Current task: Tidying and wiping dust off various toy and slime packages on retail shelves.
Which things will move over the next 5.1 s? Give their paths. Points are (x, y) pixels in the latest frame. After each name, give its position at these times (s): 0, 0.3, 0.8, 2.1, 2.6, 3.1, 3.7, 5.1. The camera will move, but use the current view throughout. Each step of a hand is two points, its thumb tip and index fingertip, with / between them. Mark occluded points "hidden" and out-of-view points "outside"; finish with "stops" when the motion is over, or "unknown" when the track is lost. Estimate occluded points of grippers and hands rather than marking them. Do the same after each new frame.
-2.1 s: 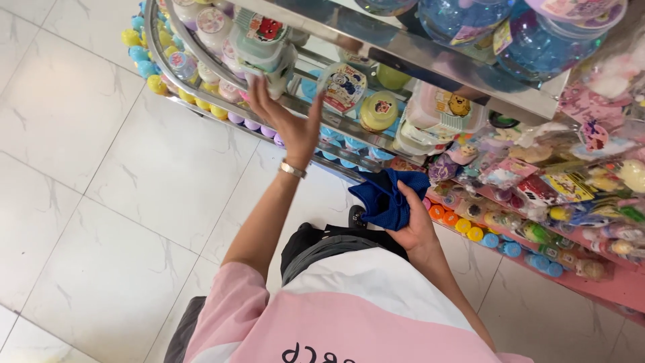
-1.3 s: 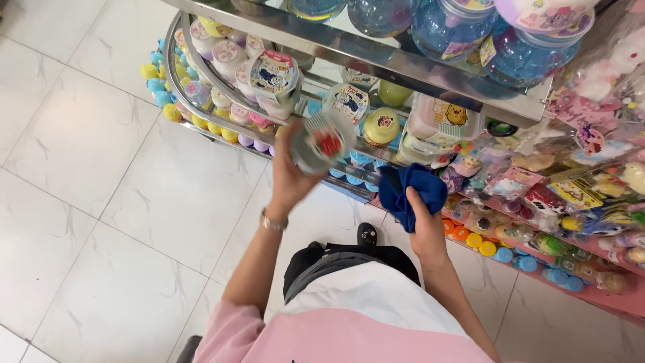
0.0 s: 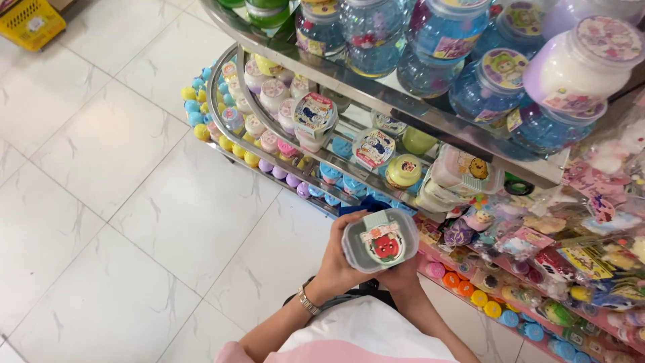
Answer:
blue cloth: (365, 207) (411, 229) (407, 251) (392, 252) (394, 249) (349, 216) (396, 238) (395, 247)
clear tub with strawberry label: (381, 240) (372, 232) (362, 151) (369, 136) (369, 136) (369, 136) (369, 136) hidden
clear tub with blue cartoon label: (314, 116) (314, 116) (314, 116) (304, 108) (308, 132) (320, 168) (335, 214) (380, 127)
left hand: (384, 270)/(356, 215) (374, 263)/(349, 211) (361, 180)/(342, 130) (328, 128)/(274, 96) (322, 155)/(279, 116) (353, 232)/(335, 193) (349, 241)/(324, 190) (390, 158)/(347, 114)
right hand: (408, 224)/(383, 216) (403, 228)/(389, 221) (418, 239)/(407, 229) (401, 241)/(391, 234) (402, 241)/(395, 234) (332, 229)/(344, 198) (395, 232)/(394, 219) (409, 237)/(397, 228)

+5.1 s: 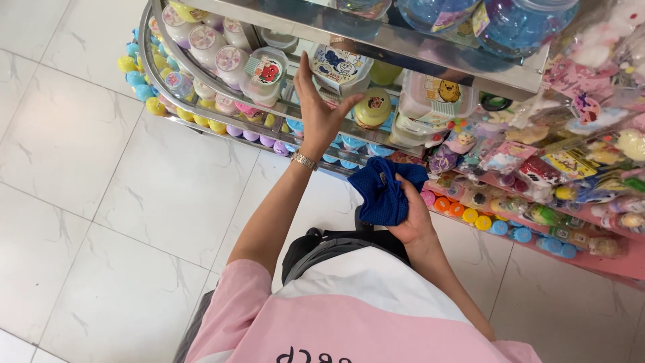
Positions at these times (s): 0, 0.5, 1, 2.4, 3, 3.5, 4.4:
blue cloth: (385, 191) (379, 198) (385, 189) (349, 204) (373, 199) (382, 200) (401, 202)
clear tub with strawberry label: (265, 74) (264, 73) (288, 117) (313, 191) (280, 92) (288, 74) (290, 76)
left hand: (360, 97)/(300, 55) (289, 89)/(232, 77) (303, 140)/(268, 111) (339, 214)/(304, 174) (304, 103)/(263, 94) (310, 96)/(264, 81) (443, 125)/(427, 61)
right hand: (398, 177)/(384, 170) (391, 183)/(378, 179) (387, 184)/(386, 176) (355, 169)/(335, 167) (383, 185)/(375, 181) (392, 187)/(382, 184) (412, 190)/(400, 187)

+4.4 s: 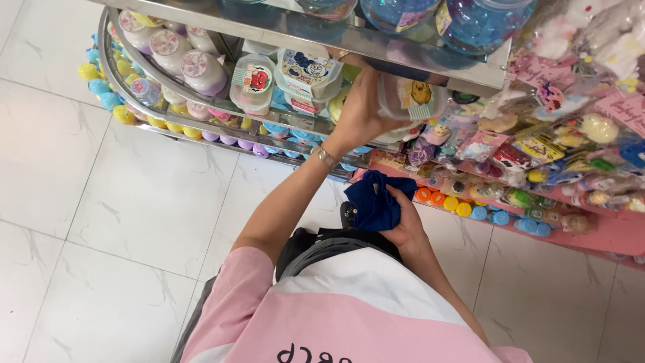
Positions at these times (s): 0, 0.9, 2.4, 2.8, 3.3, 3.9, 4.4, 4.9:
blue cloth: (378, 200) (370, 206) (377, 206) (398, 163) (364, 157) (397, 140) (391, 146) (403, 142)
pink tub with pineapple label: (411, 97) (235, 67) (253, 64) stops
small yellow jar: (339, 106) (339, 106) (351, 100) (348, 126) (348, 119) (347, 113) (343, 126) (353, 128)
clear tub with blue cartoon label: hidden (400, 100) (400, 100) (400, 100) (375, 92) (380, 94) stops
left hand: (410, 124)/(389, 61) (265, 75)/(211, 72) (366, 112)/(330, 98) (364, 142)/(332, 123) (355, 136)/(331, 115) (351, 135)/(333, 106) (348, 143)/(329, 120) (355, 150)/(337, 124)
right hand: (388, 187)/(375, 185) (377, 193)/(366, 188) (389, 192)/(375, 191) (402, 155)/(399, 148) (363, 146)/(361, 140) (397, 136)/(396, 128) (393, 140)/(395, 132) (404, 137)/(413, 129)

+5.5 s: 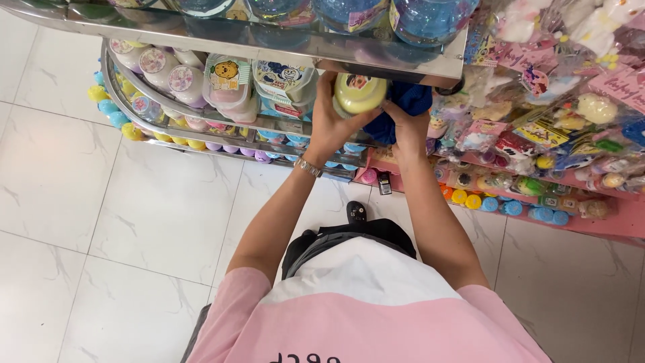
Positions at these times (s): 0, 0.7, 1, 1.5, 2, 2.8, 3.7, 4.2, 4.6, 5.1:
blue cloth: (399, 109) (379, 189) (356, 190) (343, 192) (311, 185) (281, 168) (168, 187) (142, 206) (206, 160) (239, 175)
small yellow jar: (360, 92) (352, 117) stops
white and purple jar with pink label: (185, 83) (185, 83) (185, 83) (185, 83) (226, 94) (238, 185) (153, 192) (147, 197) (142, 201) (161, 190)
left hand: (375, 113)/(341, 70) (356, 153)/(346, 120) (292, 147)/(287, 138) (250, 141)/(250, 130) (243, 105)/(202, 89) (262, 193)/(231, 175) (165, 191)/(160, 175) (144, 195)/(159, 173) (173, 219)/(157, 173) (198, 210)/(169, 166)
right hand: (385, 102)/(397, 89) (374, 182)/(379, 171) (349, 185)/(352, 177) (335, 188)/(338, 175) (310, 172)/(307, 170) (279, 154)/(267, 166) (164, 213)/(156, 179) (154, 214)/(124, 182) (214, 161)/(203, 169) (235, 163)/(223, 169)

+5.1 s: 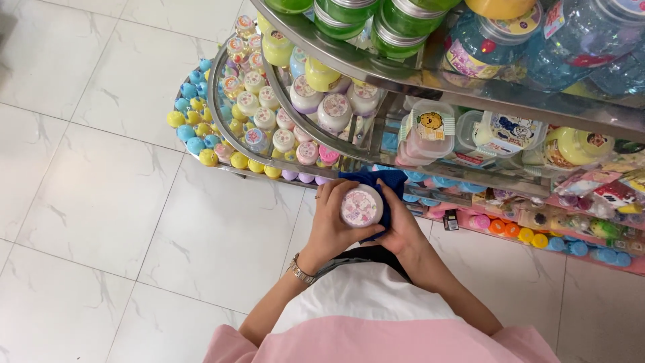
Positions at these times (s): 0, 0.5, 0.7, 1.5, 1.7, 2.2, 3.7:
blue cloth: (383, 194) (405, 198) (404, 201) (403, 196) (403, 195) (403, 202) (420, 192)
white and purple jar with pink label: (361, 207) (365, 147) (366, 135) (372, 133) (382, 130) stops
green slime jar with silver lid: outside outside outside outside outside outside (397, 212)
left hand: (379, 228)/(355, 183) (382, 164)/(355, 128) (379, 148)/(356, 119) (376, 152)/(357, 127) (374, 150)/(367, 146) outside (404, 232)/(401, 183)
right hand: (382, 182)/(361, 187) (417, 182)/(405, 177) (418, 186)/(406, 184) (415, 181)/(402, 179) (415, 180)/(402, 177) (417, 188)/(405, 185) (410, 190)/(403, 176)

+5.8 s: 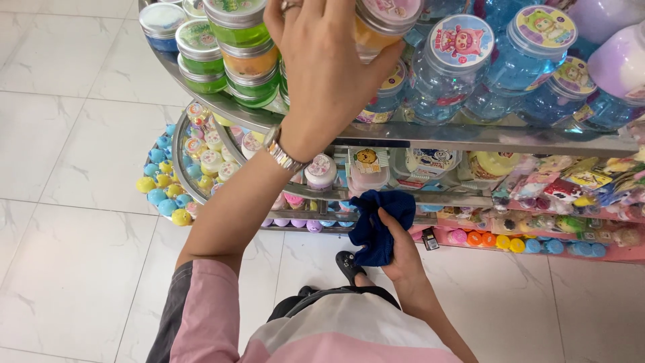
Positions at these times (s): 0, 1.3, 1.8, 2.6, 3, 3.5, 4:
blue cloth: (381, 226) (395, 214) (388, 214) (386, 217) (385, 219) (382, 219) (389, 216)
orange slime jar with pink label: hidden (368, 224) (317, 95) (318, 1) stops
orange slime jar with pink label: (373, 38) (373, 38) (373, 38) (373, 38) (373, 38) (383, 45) (369, 173)
right hand: (383, 212)/(372, 205) (386, 207)/(379, 198) (390, 201)/(378, 192) (386, 206)/(375, 198) (386, 208)/(375, 199) (383, 207)/(374, 198) (415, 198)/(388, 182)

